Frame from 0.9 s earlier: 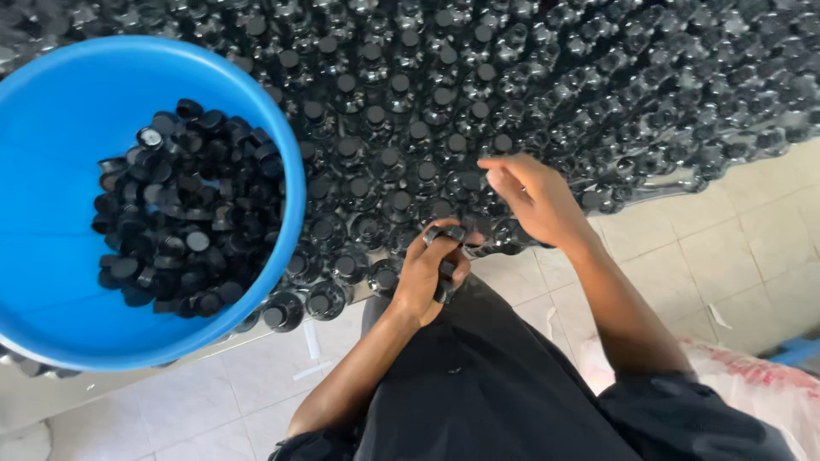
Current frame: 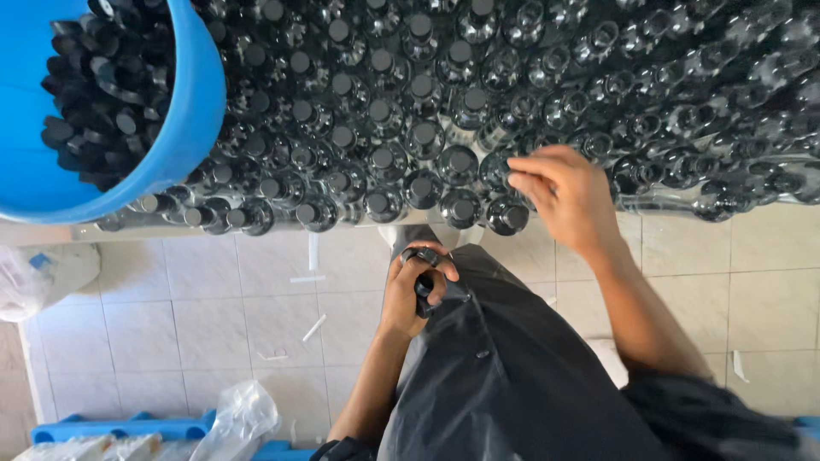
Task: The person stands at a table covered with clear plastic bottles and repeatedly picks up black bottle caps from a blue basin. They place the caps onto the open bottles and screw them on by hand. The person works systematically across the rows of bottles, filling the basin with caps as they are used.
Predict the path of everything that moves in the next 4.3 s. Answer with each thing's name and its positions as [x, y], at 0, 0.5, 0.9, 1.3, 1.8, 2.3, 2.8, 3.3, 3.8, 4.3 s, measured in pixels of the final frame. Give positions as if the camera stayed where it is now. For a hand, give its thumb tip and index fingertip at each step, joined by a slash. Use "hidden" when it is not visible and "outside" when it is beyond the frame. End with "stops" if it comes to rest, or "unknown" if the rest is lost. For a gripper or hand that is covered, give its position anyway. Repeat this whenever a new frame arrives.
handful of black bottle caps: [424, 278] [405, 270] [413, 254] [430, 247] [465, 270] [480, 259] [511, 258] [524, 261] [553, 289] [530, 301]
black bottle cap: [516, 172] [508, 162] [509, 162] [540, 187] stops
black bottle cap: hidden hidden hidden [457, 228] [601, 188] [600, 185] [607, 189] [595, 184] [610, 191] [610, 191]
black bottle cap: hidden hidden hidden hidden hidden hidden hidden hidden [576, 255] [600, 138]
left hand: [429, 260]/[443, 251] [409, 250]/[420, 242] [437, 245]/[453, 245] [454, 232]/[475, 237] [499, 263]/[514, 275] [506, 241]/[524, 252] [537, 236]/[552, 245] [549, 237]/[563, 247] [573, 235]/[586, 274] [572, 258]/[584, 248]
right hand: [514, 173]/[510, 161] [489, 158]/[497, 151] [486, 153]/[496, 161] [482, 199]/[478, 171] [588, 199]/[598, 173] [606, 175]/[595, 174] [611, 182]/[597, 179] [591, 179]/[587, 177] [600, 258]/[603, 213] [600, 150]/[588, 126]

